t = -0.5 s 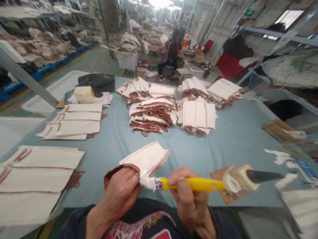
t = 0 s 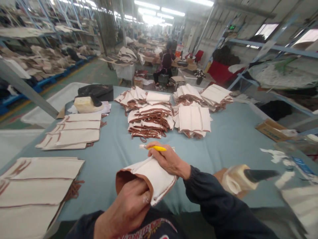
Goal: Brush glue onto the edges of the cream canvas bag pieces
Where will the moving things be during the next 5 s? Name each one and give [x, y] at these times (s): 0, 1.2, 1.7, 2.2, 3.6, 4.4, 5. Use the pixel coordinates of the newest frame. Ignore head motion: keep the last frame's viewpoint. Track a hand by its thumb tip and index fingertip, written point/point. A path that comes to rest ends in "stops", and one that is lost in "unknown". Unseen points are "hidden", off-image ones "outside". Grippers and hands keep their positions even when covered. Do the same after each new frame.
yellow-handled glue brush: [156, 148] [186, 167] [177, 176] hidden [178, 178] [165, 161] [160, 158]
cream canvas bag piece: [148, 178] [154, 184] [149, 191] [150, 181] [145, 168] [139, 168] [141, 176]
left hand: [148, 196]/[159, 204] [152, 184]/[157, 183] [151, 185]/[157, 183] [140, 182]/[142, 195] [137, 180]/[139, 195] [134, 176]/[140, 185] [142, 176]/[145, 167]
right hand: [152, 149]/[146, 149] [179, 165]/[168, 168] [173, 173]/[163, 179] unknown

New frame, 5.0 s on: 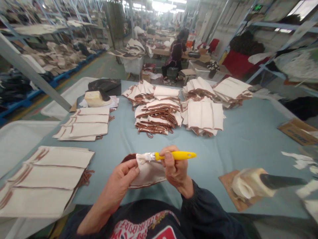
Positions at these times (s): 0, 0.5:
yellow-handled glue brush: [166, 156] [173, 181]
cream canvas bag piece: [147, 173] [145, 179]
left hand: [147, 173]/[150, 164] [143, 177]/[148, 169]
right hand: [163, 153]/[156, 157] [168, 181]/[164, 186]

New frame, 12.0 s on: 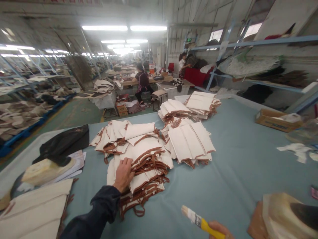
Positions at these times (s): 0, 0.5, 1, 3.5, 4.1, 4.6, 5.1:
cream canvas bag piece: hidden [141, 177] [143, 175] [171, 206] hidden hidden hidden
stack of cream canvas bag pieces: [139, 171] [141, 206] [142, 208] [164, 203] stops
left hand: [133, 168]/[133, 162] [127, 219]/[131, 201] [142, 193]/[141, 184] [143, 199]/[142, 202] outside outside outside

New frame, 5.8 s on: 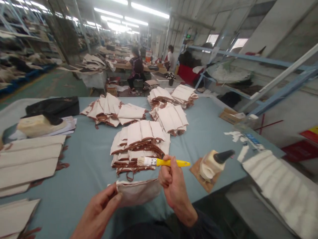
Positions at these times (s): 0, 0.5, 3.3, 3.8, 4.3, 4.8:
yellow-handled glue brush: [164, 163] [184, 167] [217, 185] [225, 188] [198, 169] [120, 205]
cream canvas bag piece: [137, 192] [145, 190] hidden hidden [134, 195] [109, 230]
left hand: [127, 192]/[130, 191] [137, 190]/[136, 190] unknown
right hand: [174, 156]/[163, 161] [191, 162]/[178, 164] [213, 184]/[213, 183] [223, 178]/[223, 178] [201, 164]/[198, 167] [120, 203]/[113, 207]

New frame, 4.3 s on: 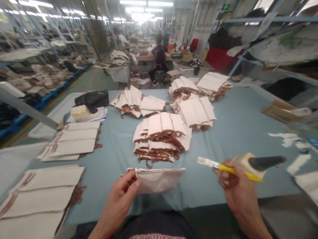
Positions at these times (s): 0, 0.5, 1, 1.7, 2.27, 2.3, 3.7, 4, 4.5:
yellow-handled glue brush: [229, 170] [144, 187] [150, 203] [178, 179] [209, 169] [217, 167] [171, 173] [172, 181] [170, 190]
cream canvas bag piece: [155, 181] [134, 204] [130, 210] [154, 185] [166, 185] [166, 185] [140, 177] [142, 179] [139, 182]
left hand: [144, 177]/[149, 178] [116, 199]/[131, 185] [114, 199]/[129, 187] [144, 174]/[149, 166] [153, 181]/[159, 179] [153, 181]/[159, 180] [137, 193]/[145, 207] [139, 193]/[145, 207] [138, 195]/[143, 210]
right hand: [233, 165]/[229, 168] [145, 185]/[138, 187] [145, 194]/[135, 196] [171, 183]/[163, 182] [201, 173]/[187, 170] [214, 168]/[197, 165] [172, 164]/[166, 176] [168, 177]/[161, 185] [167, 181]/[164, 194]

